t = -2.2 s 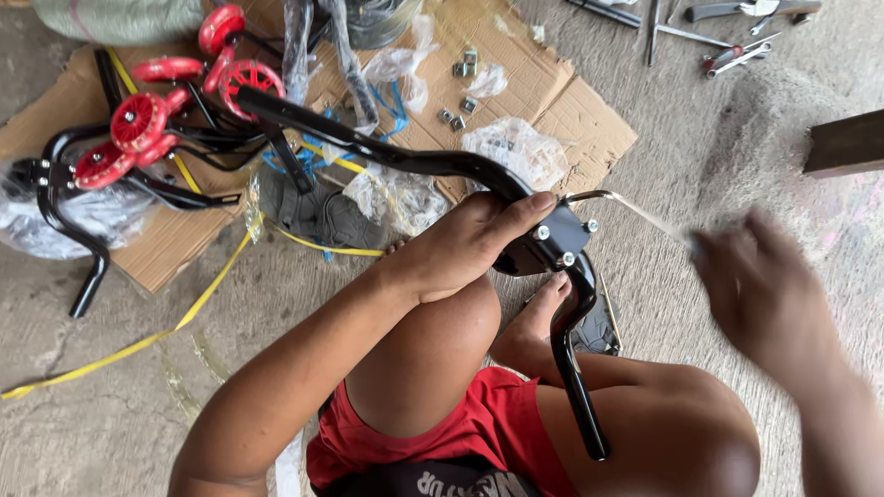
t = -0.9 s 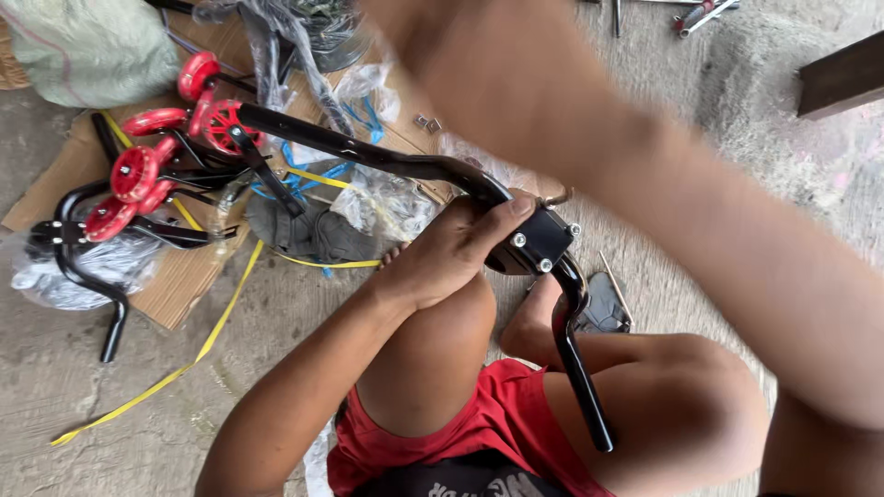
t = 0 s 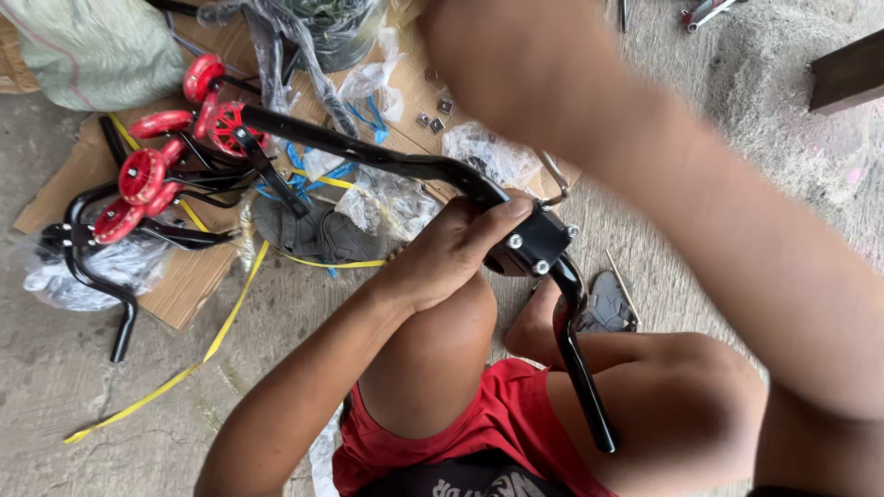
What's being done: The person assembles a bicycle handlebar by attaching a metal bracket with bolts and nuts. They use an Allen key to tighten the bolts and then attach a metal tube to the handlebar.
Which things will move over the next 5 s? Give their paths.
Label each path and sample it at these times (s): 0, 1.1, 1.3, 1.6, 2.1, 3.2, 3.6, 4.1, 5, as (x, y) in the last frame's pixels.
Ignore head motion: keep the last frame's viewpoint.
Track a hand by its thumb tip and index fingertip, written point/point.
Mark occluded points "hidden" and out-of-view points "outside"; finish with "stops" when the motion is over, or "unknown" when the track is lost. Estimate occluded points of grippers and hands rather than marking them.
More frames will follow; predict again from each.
black handlebar with bolted clamp: (533, 237) (522, 226) (529, 231) (521, 233) (514, 237) (509, 215) (509, 220) (521, 207) (523, 211)
silver Allen key: (544, 157) (573, 93) (604, 104) (672, 97) (617, 142) (638, 263) (650, 242) (662, 221) (640, 169)
left hand: (519, 206)/(526, 234) (510, 195)/(507, 230) (515, 198)/(526, 227) (504, 201)/(524, 224) (498, 203)/(513, 231) (488, 182)/(502, 224) (516, 192)/(533, 226) (511, 171)/(513, 212) (511, 180)/(515, 217)
right hand: (458, 60)/(449, 16) (588, 46)/(562, 51) (637, 59)/(601, 83) (677, 32)/(647, 69) (646, 79)/(617, 118) (659, 317)/(658, 301) (477, 235)/(463, 197) (681, 266)/(677, 217) (671, 167)/(663, 157)

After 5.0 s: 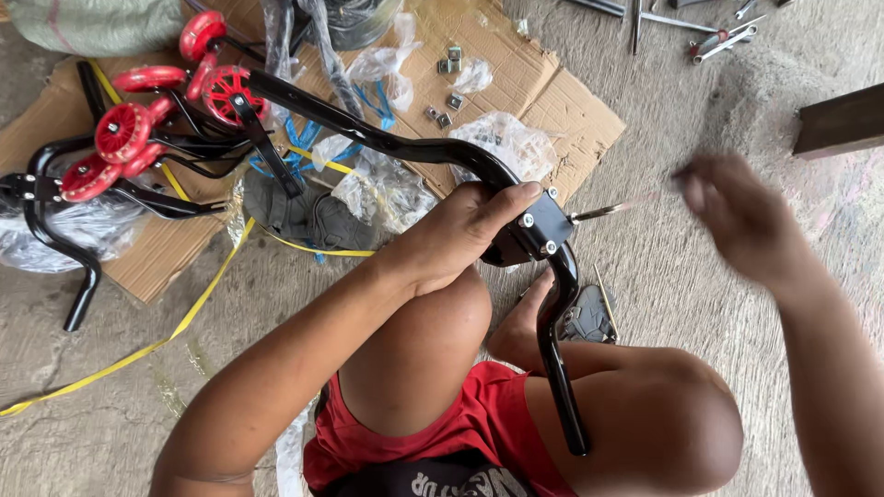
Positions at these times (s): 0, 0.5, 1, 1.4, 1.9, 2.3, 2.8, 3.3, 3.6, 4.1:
silver Allen key: (649, 193) (558, 271) (651, 202) (576, 325) (631, 163) (739, 203) (660, 212) (636, 205) (636, 203) (653, 214)
right hand: (679, 195)/(672, 185) (507, 342)/(488, 318) (682, 208)/(675, 181) (565, 391)/(578, 392) (662, 95)/(649, 110) (834, 152)/(792, 188) (735, 158)/(707, 194) (690, 142)/(676, 178) (697, 155)/(678, 179) (721, 169)/(707, 188)

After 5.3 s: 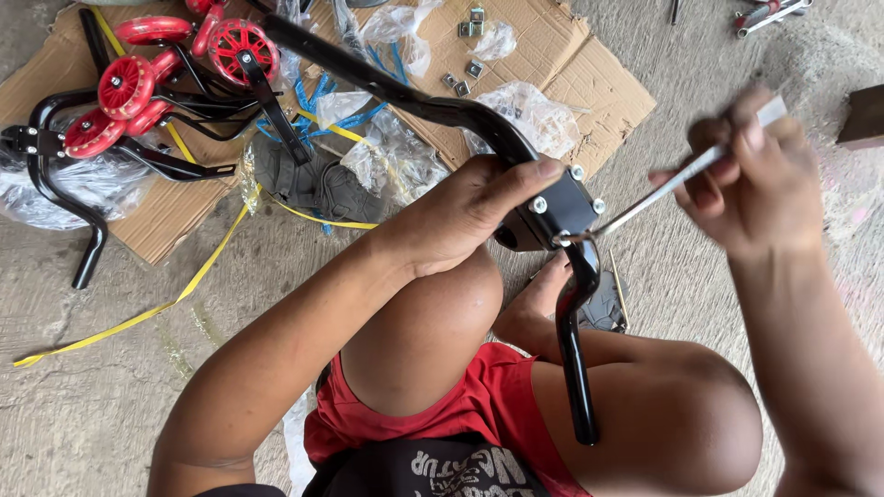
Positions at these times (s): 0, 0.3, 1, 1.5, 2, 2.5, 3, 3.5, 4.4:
black handlebar with bolted clamp: (559, 207) (558, 195) (564, 204) (560, 191) (566, 197) (543, 196) (570, 218) (537, 196) (561, 202)
silver Allen key: (680, 178) (686, 264) (581, 122) (696, 272) (552, 303) (646, 206) (563, 261) (651, 239) (479, 329)
left hand: (552, 167)/(558, 207) (548, 157)/(546, 198) (559, 172)/(557, 211) (551, 155)/(543, 198) (564, 157)/(564, 194) (536, 156)/(526, 200) (563, 179)/(558, 218) (529, 158)/(516, 199) (553, 165)/(543, 203)
right hand: (752, 136)/(740, 154) (760, 315)/(752, 297) (537, 50)/(541, 32) (719, 306)/(714, 275) (532, 366)/(481, 327) (698, 184)/(687, 177) (466, 311)/(425, 265) (704, 257)/(706, 228) (511, 309)/(476, 319)

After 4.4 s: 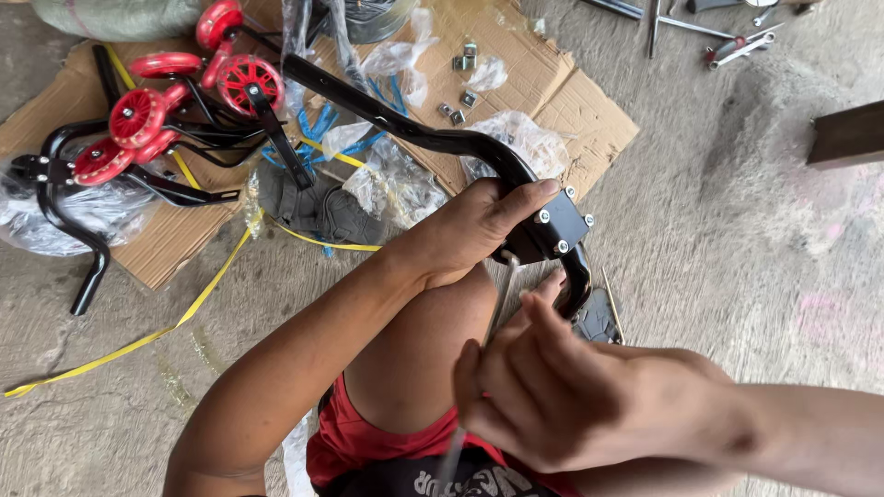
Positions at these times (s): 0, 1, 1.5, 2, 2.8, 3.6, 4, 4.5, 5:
black handlebar with bolted clamp: (557, 221) (567, 227) (565, 242) (573, 235) (563, 215) (544, 216) (547, 229) (519, 222) (543, 230)
silver Allen key: (489, 338) (602, 325) (620, 336) (576, 336) (648, 269) (609, 176) (533, 305) (592, 188) (571, 219)
left hand: (548, 187)/(540, 222) (557, 197)/(550, 235) (553, 208)/(582, 225) (564, 203)/(572, 236) (554, 181)/(544, 219) (534, 178)/(540, 208) (539, 192)/(550, 210) (508, 189)/(523, 199) (529, 201)/(539, 213)
right hand: (517, 319)/(486, 329) (582, 340)/(600, 311) (608, 351)/(613, 324) (549, 336)/(551, 321) (661, 324)/(678, 279) (621, 170)/(632, 129) (536, 407)/(534, 371) (628, 194)/(638, 173) (488, 274)/(466, 208)

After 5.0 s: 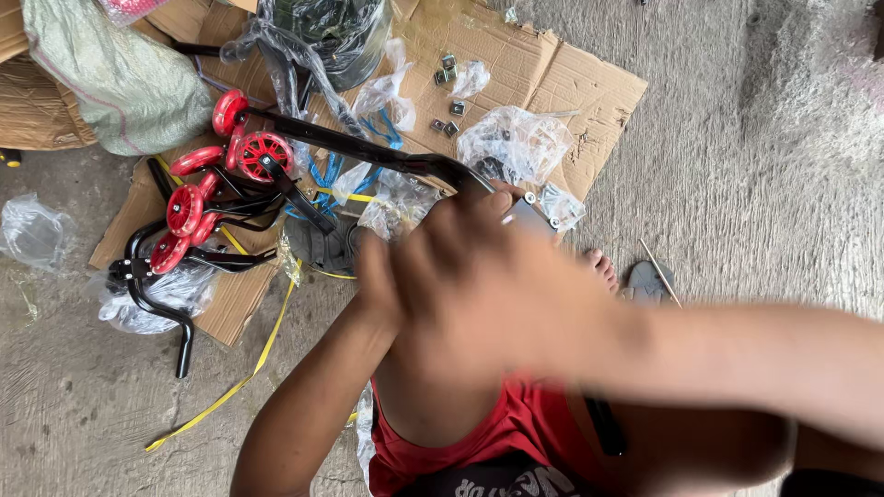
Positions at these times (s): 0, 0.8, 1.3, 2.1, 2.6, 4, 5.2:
black handlebar with bolted clamp: (522, 225) (529, 234) (525, 235) (523, 84) (530, 84) (479, 117) (462, 92)
silver Allen key: (508, 220) (571, 236) (617, 215) (620, 209) (622, 205) (567, 210) (566, 244)
left hand: (497, 202)/(519, 208) (513, 201)/(539, 206) (509, 207)/(527, 201) (465, 113)/(518, 92) (431, 109)/(416, 65) (501, 148)/(497, 86) (450, 121)/(490, 78)
right hand: (444, 288)/(400, 236) (621, 291)/(589, 238) (637, 245)/(623, 233) (559, 216)/(568, 207) (593, 228)/(583, 194) (538, 230)/(550, 191) (529, 272)/(523, 255)

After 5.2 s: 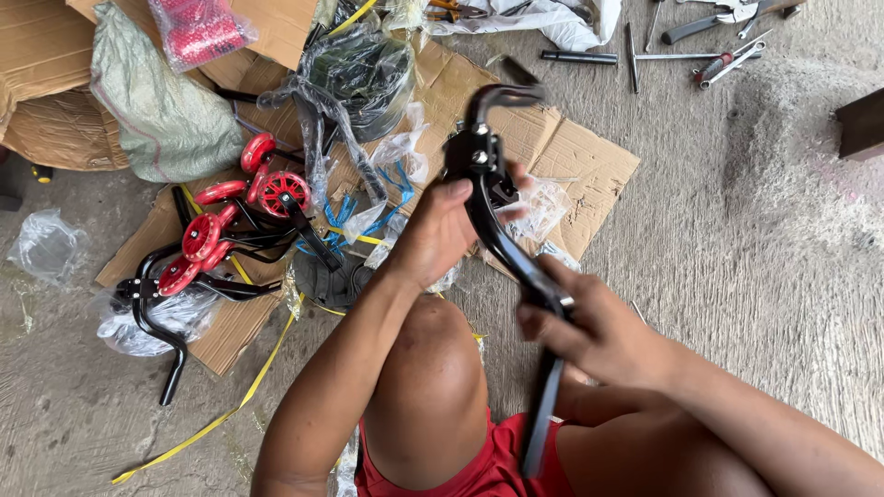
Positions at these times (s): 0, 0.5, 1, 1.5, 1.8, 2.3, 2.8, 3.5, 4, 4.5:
black handlebar with bolted clamp: (478, 159) (469, 197) (471, 190) (530, 153) (544, 113) (533, 105) (523, 106) (514, 130) stops
silver Allen key: (564, 300) (619, 284) (610, 275) (649, 240) (640, 211) (605, 209) (616, 218) (616, 228) (624, 230) (623, 229)
left hand: (467, 182)/(502, 149) (506, 236)/(506, 215) (510, 225)/(501, 212) (555, 194)/(544, 152) (567, 154)/(538, 120) (562, 137)/(529, 114) (548, 128)/(549, 121) (538, 133)/(527, 171) (545, 141)/(540, 175) (543, 144)/(536, 172)
right hand: (528, 323)/(524, 307) (568, 297)/(562, 295) (566, 291)/(558, 297) (614, 245)/(588, 253) (600, 243)/(606, 214) (605, 204)/(620, 170) (610, 197)/(617, 157) (618, 223)/(599, 166) (625, 220)/(600, 165) (628, 223)/(606, 166)

